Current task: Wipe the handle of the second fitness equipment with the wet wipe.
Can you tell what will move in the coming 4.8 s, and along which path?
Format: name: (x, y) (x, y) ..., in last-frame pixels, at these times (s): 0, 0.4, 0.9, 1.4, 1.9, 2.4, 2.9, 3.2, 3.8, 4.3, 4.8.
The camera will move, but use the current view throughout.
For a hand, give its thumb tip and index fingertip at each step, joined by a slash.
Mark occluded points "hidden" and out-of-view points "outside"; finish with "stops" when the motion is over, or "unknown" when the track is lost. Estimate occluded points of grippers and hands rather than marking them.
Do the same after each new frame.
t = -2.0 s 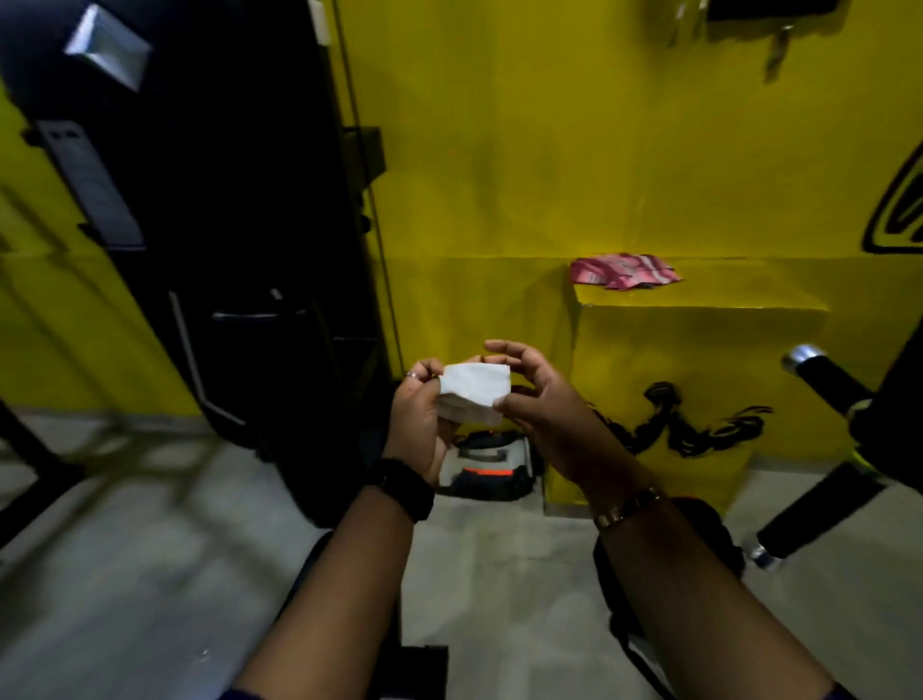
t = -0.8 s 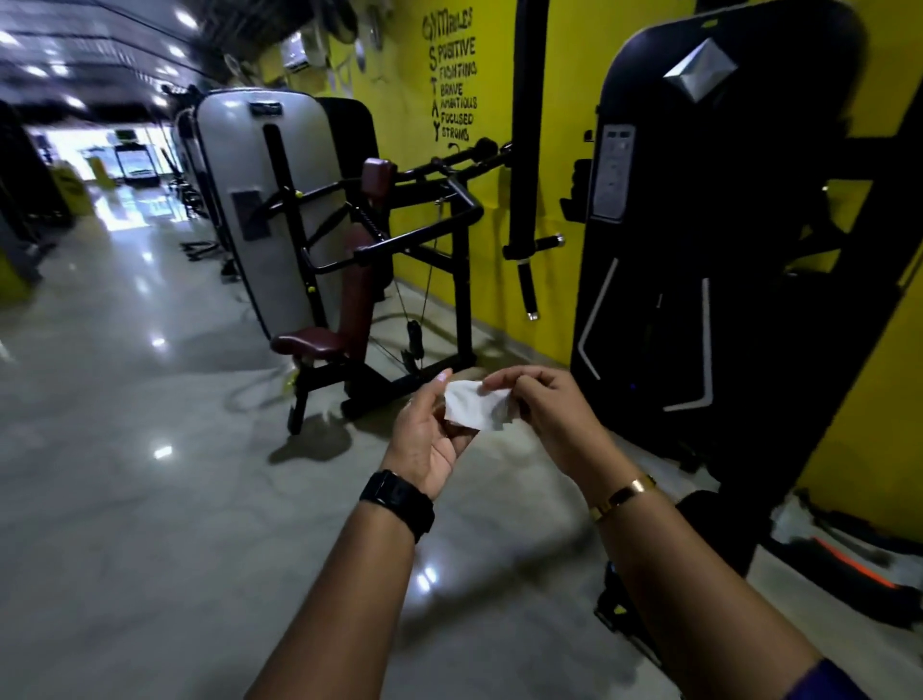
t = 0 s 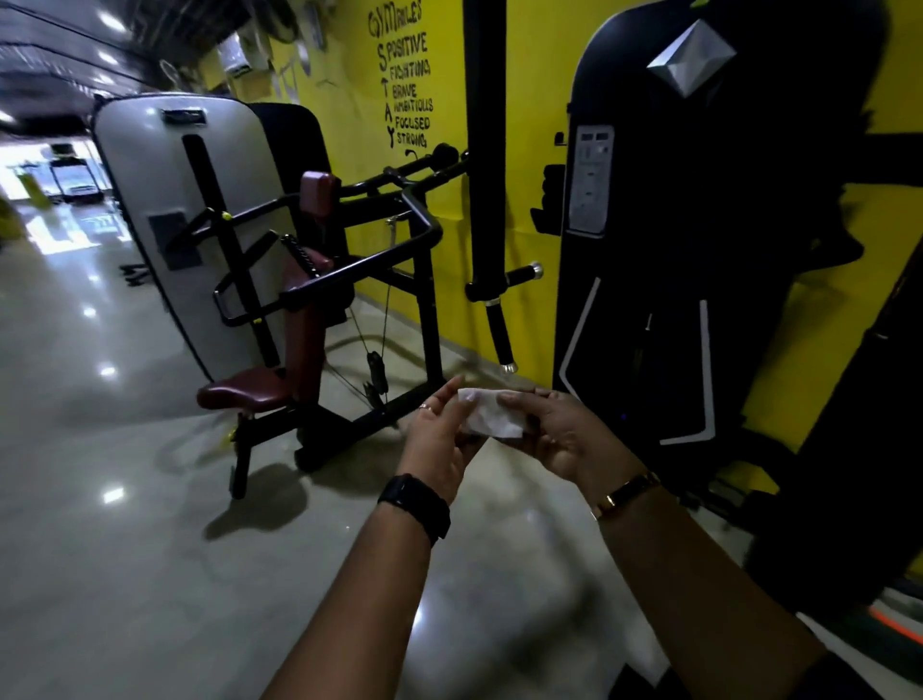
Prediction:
white wet wipe: (493, 413) (519, 355) (496, 309) (512, 310) (508, 300) (500, 306) (501, 313) (502, 305) (504, 329) (499, 347) (495, 340)
left hand: (474, 398)/(468, 383) (496, 345)/(500, 330) (481, 298)/(487, 285) (488, 286)/(466, 257) (490, 300)/(471, 266) (493, 296)/(474, 259) (499, 293)/(471, 262) (496, 284)/(474, 260) stops
right hand: (499, 399)/(490, 400) (525, 345)/(514, 348) (503, 302)/(496, 304) (510, 311)/(510, 308) (503, 304)/(506, 292) (501, 328)/(497, 305) (511, 338)/(495, 319) (506, 325)/(493, 308) (519, 337)/(498, 331) (509, 353)/(500, 354) (508, 344)/(498, 348)

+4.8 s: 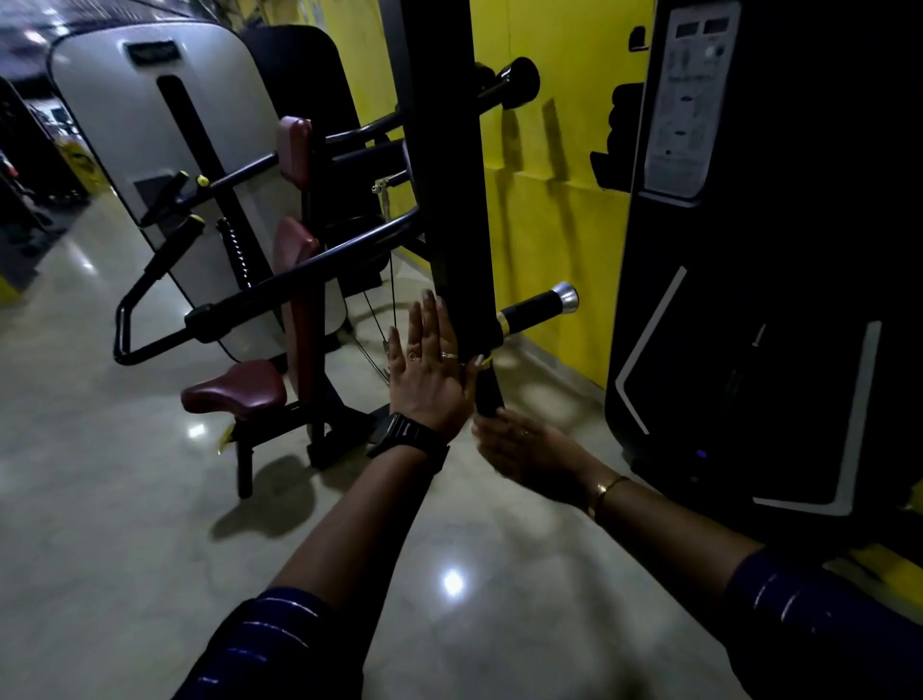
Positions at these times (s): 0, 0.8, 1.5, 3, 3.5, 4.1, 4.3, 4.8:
white wet wipe: (483, 426) (497, 431) (501, 410) (495, 446) (492, 457) (508, 447) (509, 400) (518, 458)
right hand: (501, 440)/(490, 435) (514, 452)/(504, 446) (499, 423)/(502, 432) (477, 483)/(483, 445) (497, 507)/(496, 489) (505, 450)/(511, 464) (520, 411)/(511, 398) (520, 468)/(520, 442)

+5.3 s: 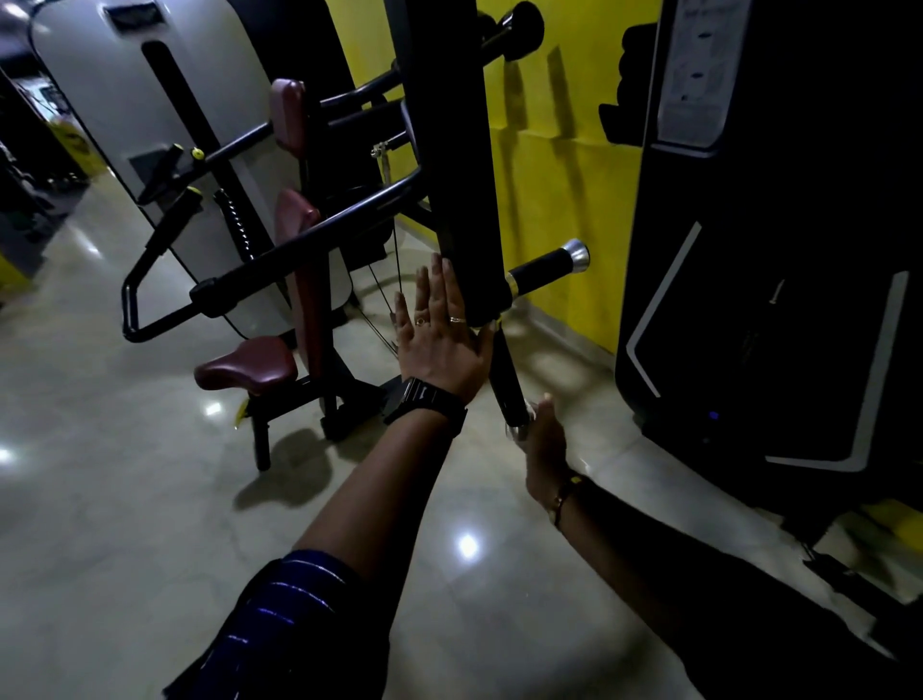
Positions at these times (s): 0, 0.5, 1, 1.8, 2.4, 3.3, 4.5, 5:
white wet wipe: (525, 424) (518, 432) (510, 440) (532, 410) (522, 417) (509, 427) (531, 428) (529, 425)
right hand: (544, 396)/(515, 406) (558, 404)/(516, 411) (521, 418)/(510, 428) (529, 412)/(530, 409) (533, 415)/(534, 403) (555, 388)/(495, 409) (528, 452)/(535, 419) (541, 425)/(528, 415)

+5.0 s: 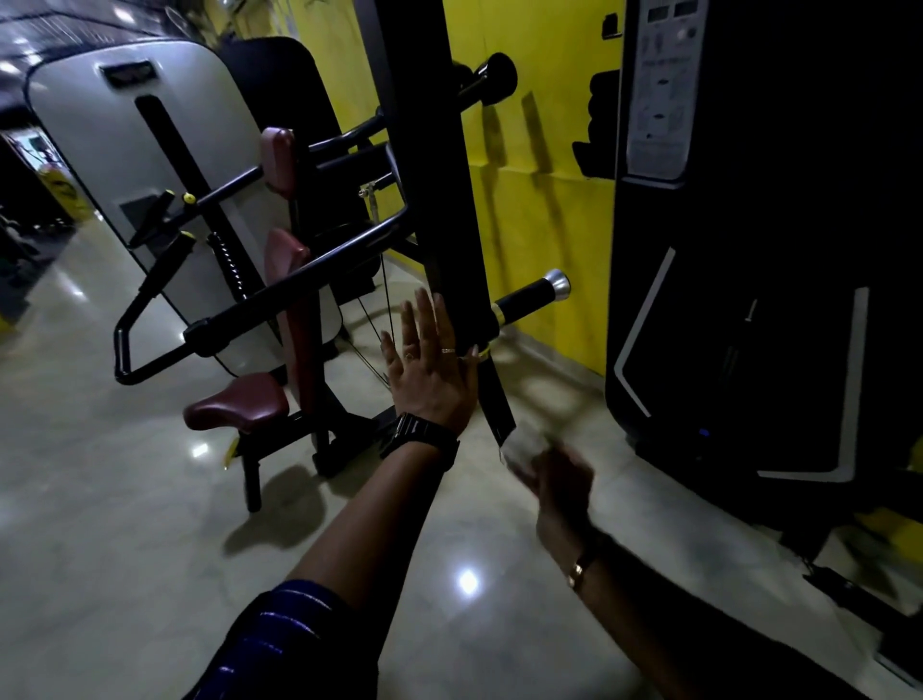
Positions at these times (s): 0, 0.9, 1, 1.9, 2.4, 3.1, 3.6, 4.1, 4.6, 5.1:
white wet wipe: (522, 449) (514, 289) (504, 298) (508, 303) (512, 304) (568, 271) (553, 267) (515, 283) (522, 279) (547, 269)
left hand: (470, 346)/(429, 292) (494, 345)/(478, 273) (493, 344)/(477, 272) (488, 346)/(479, 278) (490, 340)/(477, 276) (500, 326)/(470, 262) (521, 309)/(469, 248) (507, 312)/(466, 253) (521, 312)/(470, 252) (513, 295)/(464, 252)
right hand: (534, 448)/(521, 439) (555, 320)/(517, 274) (533, 324)/(504, 279) (534, 344)/(501, 296) (552, 341)/(516, 289) (566, 279)/(568, 262) (587, 291)/(551, 268) (555, 314)/(519, 282) (557, 315)/(527, 277) (578, 309)/(546, 268)

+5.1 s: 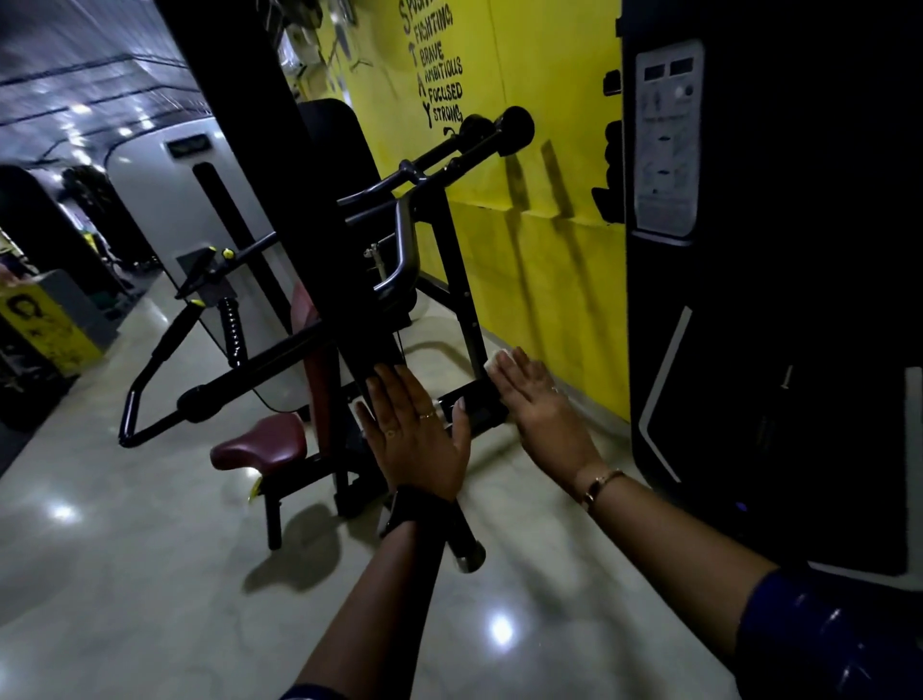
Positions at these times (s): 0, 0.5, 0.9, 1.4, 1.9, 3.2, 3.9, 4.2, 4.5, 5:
white wet wipe: (499, 362) (499, 363) (517, 379) (522, 377) (522, 396) (515, 401) (494, 414) (479, 421) (473, 432) (498, 415)
left hand: (453, 394)/(386, 360) (453, 395)/(387, 360) (452, 396)/(386, 362) (454, 392)/(386, 361) (454, 395)/(388, 361) (453, 396)/(389, 362) (448, 395)/(389, 360) (446, 397)/(388, 361) (440, 412)/(397, 368) (434, 413)/(396, 371)
right hand: (533, 406)/(497, 362) (513, 401)/(494, 360) (515, 377)/(501, 372) (525, 395)/(520, 370) (537, 384)/(516, 373) (539, 370)/(502, 370) (521, 373)/(483, 384) (480, 412)/(476, 408) (463, 439)/(466, 430) (498, 411)/(490, 399)

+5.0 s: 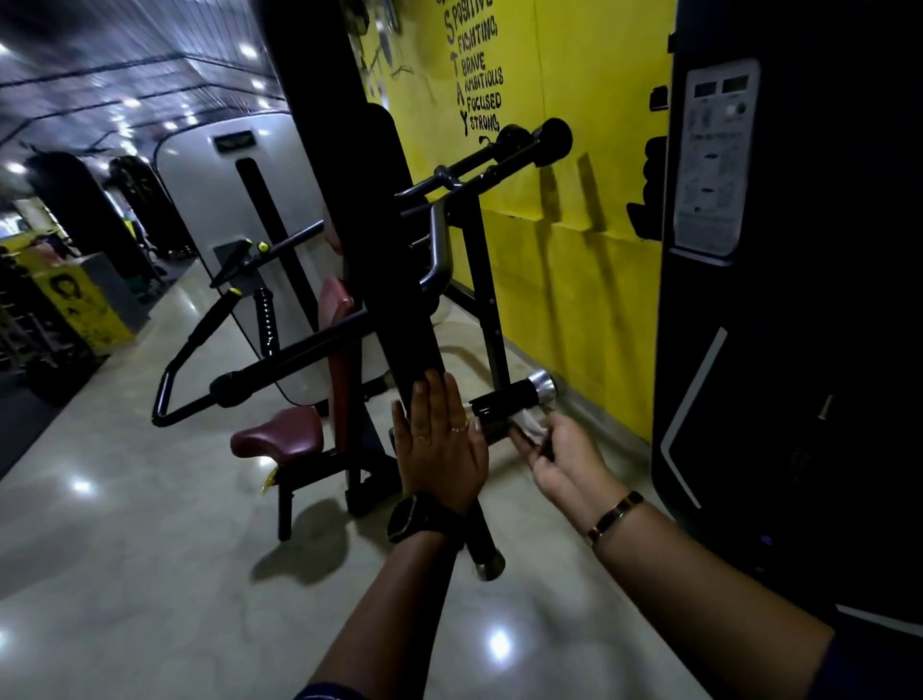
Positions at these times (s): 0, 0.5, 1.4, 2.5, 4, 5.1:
white wet wipe: (531, 423) (540, 356) (473, 400) (483, 391) (508, 377) (528, 372)
right hand: (530, 419)/(523, 406) (544, 365)/(542, 341) (488, 428)/(464, 399) (495, 413)/(478, 392) (524, 422)/(505, 373) (543, 411)/(531, 353)

